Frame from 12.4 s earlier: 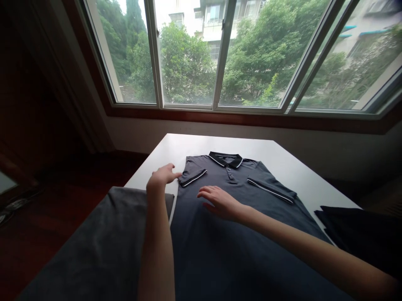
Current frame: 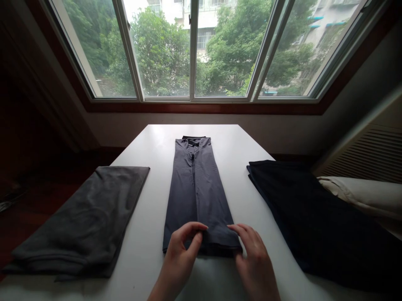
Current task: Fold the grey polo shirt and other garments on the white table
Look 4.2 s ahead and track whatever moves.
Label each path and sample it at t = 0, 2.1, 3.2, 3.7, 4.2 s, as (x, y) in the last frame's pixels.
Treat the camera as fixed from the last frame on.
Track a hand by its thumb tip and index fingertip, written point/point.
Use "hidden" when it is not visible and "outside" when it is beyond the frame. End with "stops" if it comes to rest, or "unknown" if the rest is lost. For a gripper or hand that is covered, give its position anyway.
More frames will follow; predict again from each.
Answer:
left hand: (201, 231)/(206, 228) (181, 252)/(185, 242) (181, 250)/(188, 245) (157, 246)/(164, 241) (162, 244)/(175, 246)
right hand: (243, 247)/(229, 228) (218, 252)/(211, 243) unknown

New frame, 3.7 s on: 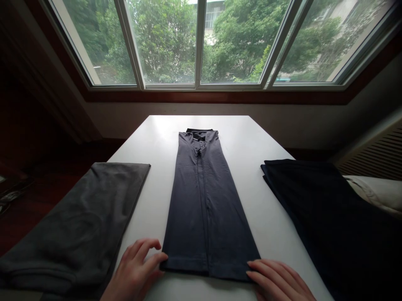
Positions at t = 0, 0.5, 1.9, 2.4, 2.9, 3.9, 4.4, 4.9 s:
dark blue-grey polo shirt: (203, 205) (204, 206) hidden hidden (205, 278) (202, 189) stops
left hand: (157, 263)/(165, 257) (162, 268)/(178, 268) unknown

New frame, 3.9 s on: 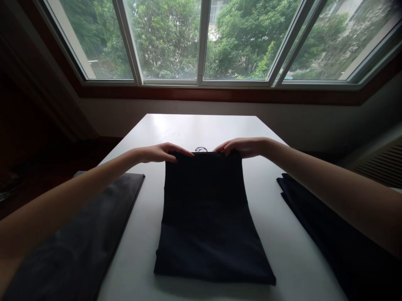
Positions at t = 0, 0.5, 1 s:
right hand: (226, 157)/(212, 158) (219, 159)/(212, 161) (218, 159)/(210, 159)

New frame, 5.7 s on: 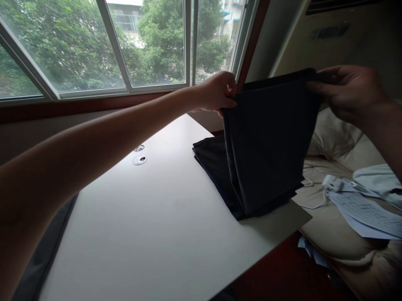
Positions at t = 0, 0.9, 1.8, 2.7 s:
dark blue-grey polo shirt: (269, 144) (245, 165) (219, 160) (172, 151)
left hand: (229, 108)/(228, 98) (201, 143)/(201, 142) (165, 179)/(174, 167) outside
right hand: (303, 85)/(307, 75) (232, 134)/(235, 133) (208, 154)/(200, 150) (100, 205)/(98, 215)

